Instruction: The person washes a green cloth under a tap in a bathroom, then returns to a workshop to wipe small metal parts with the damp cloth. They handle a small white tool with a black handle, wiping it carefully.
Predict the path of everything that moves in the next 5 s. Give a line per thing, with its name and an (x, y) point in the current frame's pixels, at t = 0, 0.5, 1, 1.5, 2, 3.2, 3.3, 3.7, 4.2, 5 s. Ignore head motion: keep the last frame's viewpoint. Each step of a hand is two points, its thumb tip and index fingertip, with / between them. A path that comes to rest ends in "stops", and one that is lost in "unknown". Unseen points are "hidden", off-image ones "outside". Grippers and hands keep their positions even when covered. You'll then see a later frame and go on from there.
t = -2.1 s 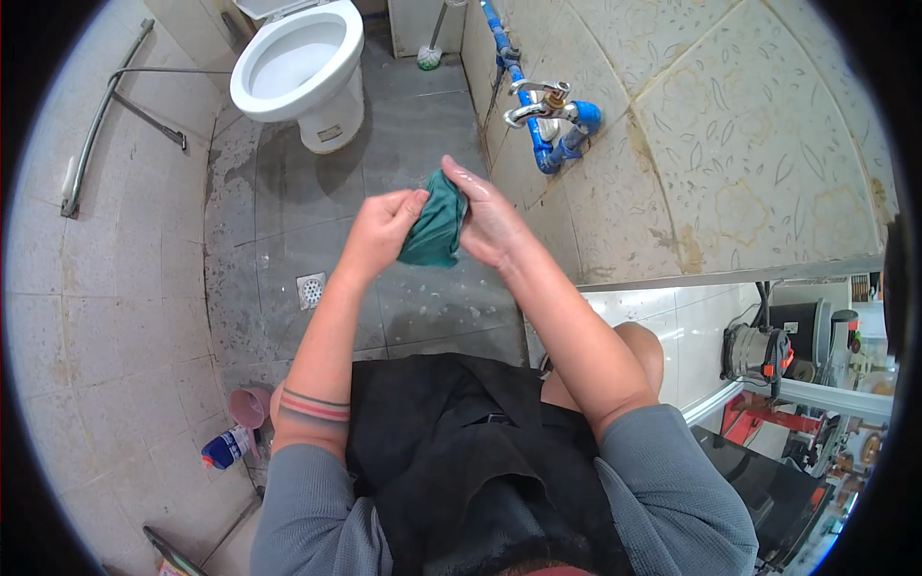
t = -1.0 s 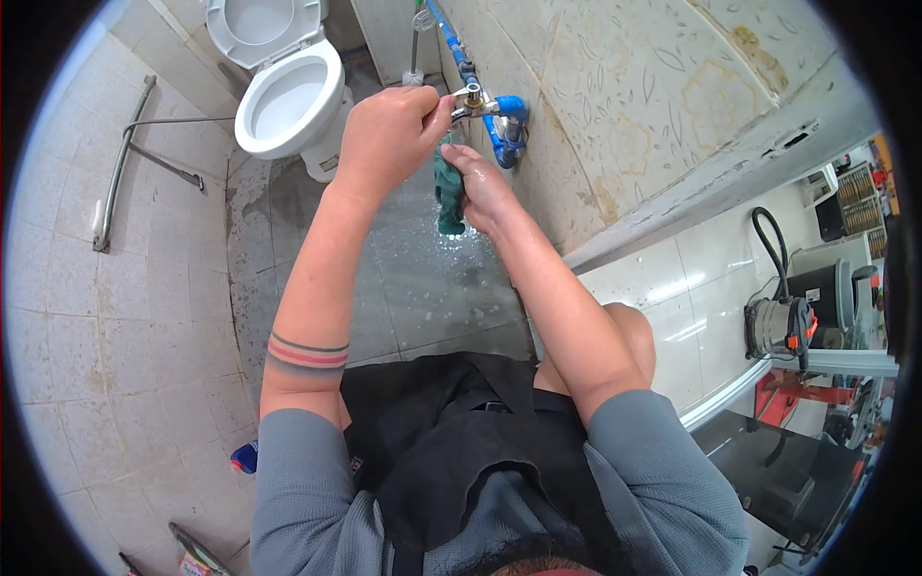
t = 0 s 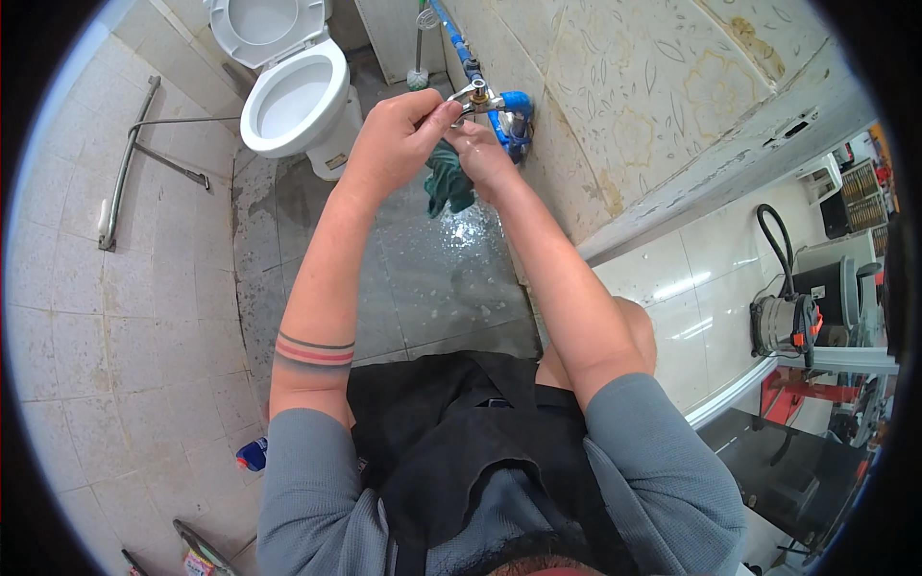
green cloth: (448, 179) (449, 182) (450, 184) (447, 182) (444, 181) (465, 181) (450, 189) (441, 195) (427, 186) (480, 176)
left hand: (452, 104)/(431, 118) (445, 127)/(445, 145) (469, 134)/(465, 135) (454, 135)/(454, 132) (452, 143)/(451, 138) (449, 149)/(438, 141) (434, 148)/(420, 139) (432, 147)/(426, 140) (380, 200)/(414, 191) (454, 143)/(459, 137)
right hand: (437, 124)/(428, 130) (446, 137)/(454, 134) (454, 188)/(454, 192) (470, 183)/(472, 187) (461, 179)/(479, 178) (451, 154)/(426, 147) (445, 150)/(413, 149) (441, 151)/(415, 147) (433, 154)/(415, 159) (454, 148)/(427, 146)

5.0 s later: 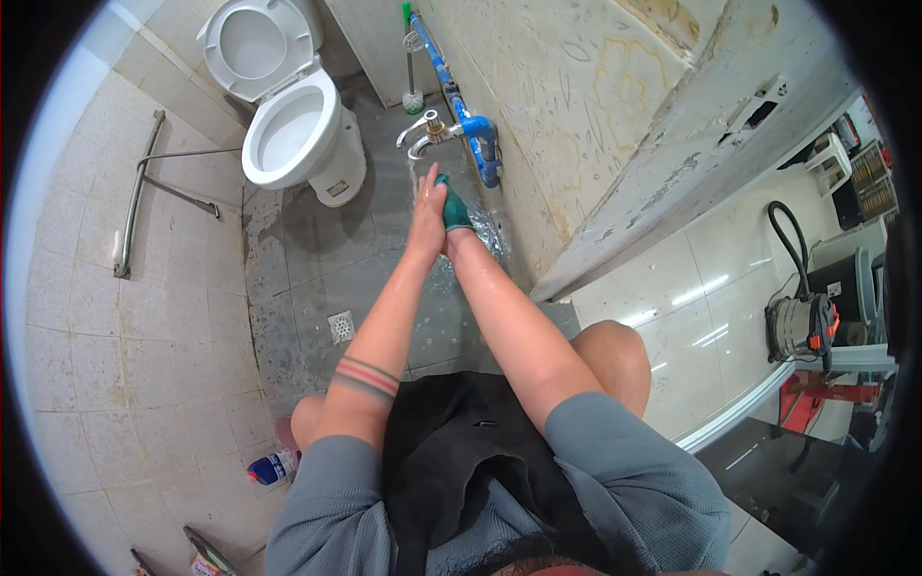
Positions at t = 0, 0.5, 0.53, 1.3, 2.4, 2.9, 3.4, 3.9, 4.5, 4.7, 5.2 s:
green cloth: (454, 209) (440, 222) (440, 227) (434, 208) (433, 230) (427, 227) (402, 238) (394, 228) (416, 251) (421, 245) (414, 225)
left hand: (421, 181)/(429, 174) (428, 198)/(430, 190) (427, 202)/(427, 194) (419, 185)/(431, 176) (421, 214)/(423, 213) (439, 175)/(433, 180) (386, 210)/(385, 216) (390, 207)/(389, 201) (424, 173)/(424, 177) (428, 173)/(427, 176) (407, 207)/(403, 202)
right hand: (426, 184)/(403, 185) (422, 194)/(402, 192) (419, 198)/(400, 194) (415, 192)/(398, 189) (429, 182)/(436, 178) (434, 201)/(443, 199) (416, 197)/(420, 197) (392, 183)/(397, 185) (416, 186)/(399, 191) (426, 197)/(414, 202) (424, 190)/(427, 193)

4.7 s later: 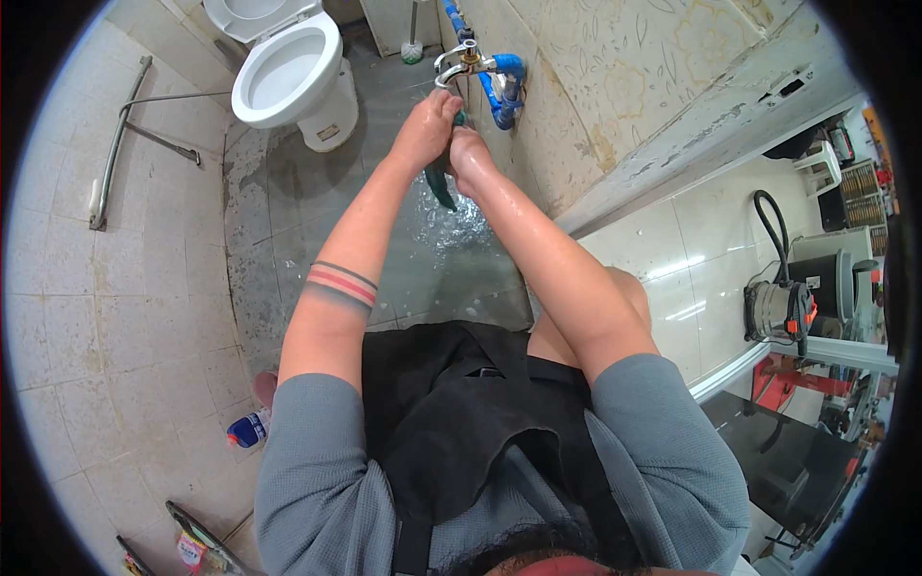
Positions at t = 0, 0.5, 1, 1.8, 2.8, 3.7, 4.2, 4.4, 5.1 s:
green cloth: (439, 173) (439, 149) (425, 167) (462, 166) (406, 158) (457, 156) (421, 155) (420, 149) (442, 160)
left hand: (463, 99)/(459, 103) (437, 128)/(432, 123) (412, 109)/(415, 108) (464, 103)/(459, 107) (400, 107)/(406, 112) (460, 98)/(460, 101) (407, 129)/(409, 122) (397, 125)/(394, 123) (449, 129)/(442, 126)
right hand: (451, 125)/(436, 129) (455, 115)/(455, 121) (421, 97)/(411, 102) (465, 115)/(465, 107) (412, 102)/(408, 107) (472, 121)/(468, 107) (474, 126)/(453, 112) (471, 133)/(452, 110) (454, 127)/(449, 106)

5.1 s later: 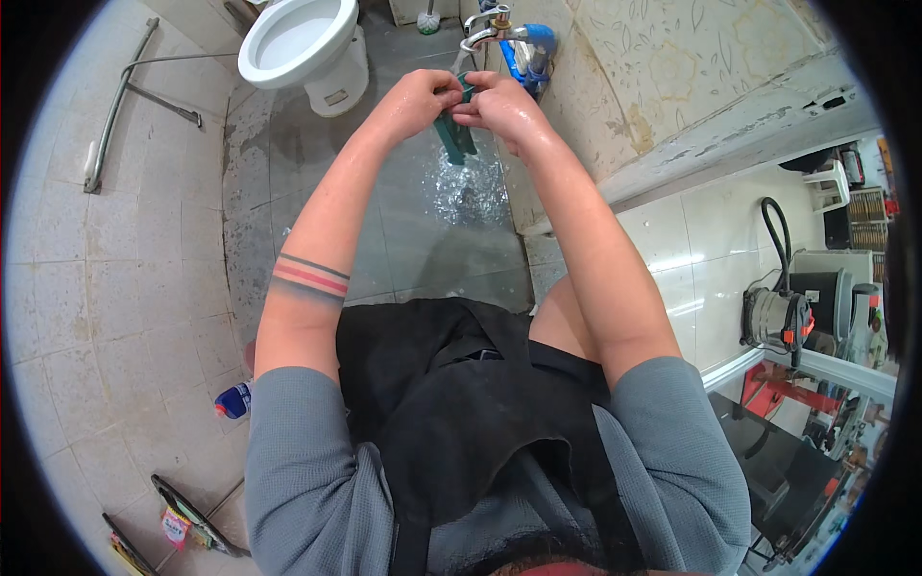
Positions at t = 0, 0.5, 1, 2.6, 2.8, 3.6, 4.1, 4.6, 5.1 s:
green cloth: (455, 130) (457, 133) (461, 113) (436, 91) (450, 80) (442, 71) (446, 82) (452, 75) (451, 102)
left hand: (466, 97)/(458, 95) (448, 93)/(450, 89) (455, 78)/(462, 75) (466, 91)/(459, 90) (472, 99)/(464, 92) (464, 74)/(470, 68) (422, 49)/(438, 62) (435, 76)/(452, 75) (460, 91)/(463, 82)
right hand: (471, 96)/(467, 76) (478, 87)/(477, 79) (436, 104)/(444, 82) (486, 100)/(472, 85) (476, 101)/(465, 84) (477, 65)/(444, 67) (442, 73)/(422, 81) (449, 74)/(439, 79) (463, 73)/(466, 73)

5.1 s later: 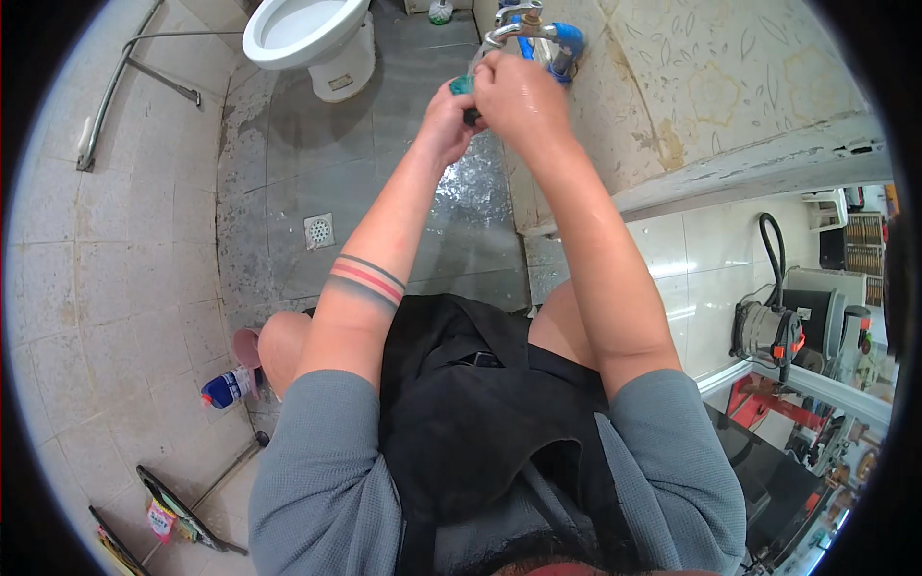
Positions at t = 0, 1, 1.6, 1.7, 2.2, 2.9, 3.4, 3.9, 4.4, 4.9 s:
green cloth: (464, 95) (377, 169) (368, 144) (352, 133) (370, 155) (376, 159) (371, 161) (392, 171) (376, 164) (141, 166)
left hand: (474, 84)/(478, 76) (395, 187)/(403, 155) (366, 143)/(356, 132) (359, 142)/(349, 140) (390, 177)/(378, 177) (368, 153)/(363, 153) (394, 179)/(361, 183) (385, 179)/(387, 183) (367, 164)/(364, 161) (209, 121)/(213, 96)
right hand: (482, 66)/(484, 66) (372, 162)/(380, 152) (369, 124)/(376, 149) (373, 125)/(373, 125) (385, 139)/(381, 129) (381, 183)/(393, 182) (387, 156)/(353, 147) (405, 173)/(411, 173) (379, 185)/(392, 185) (348, 49)/(335, 49)

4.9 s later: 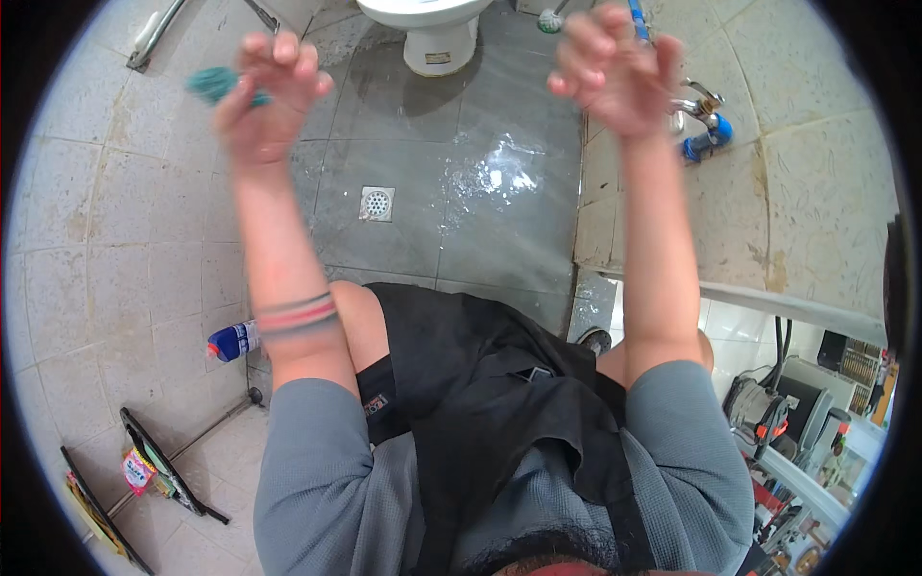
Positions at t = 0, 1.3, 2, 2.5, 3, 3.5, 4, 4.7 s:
green cloth: (220, 86) (506, 129) (506, 101) (505, 122) (468, 75) hidden hidden hidden
left hand: (324, 59)/(338, 32) (446, 113)/(458, 115) (414, 88)/(422, 84) (434, 103)/(429, 102) (323, 59)/(329, 74) unknown
right hand: (525, 47)/(501, 38) (567, 120)/(571, 142) (584, 90)/(573, 86) (568, 112)/(570, 59) (555, 80)/(536, 13) unknown

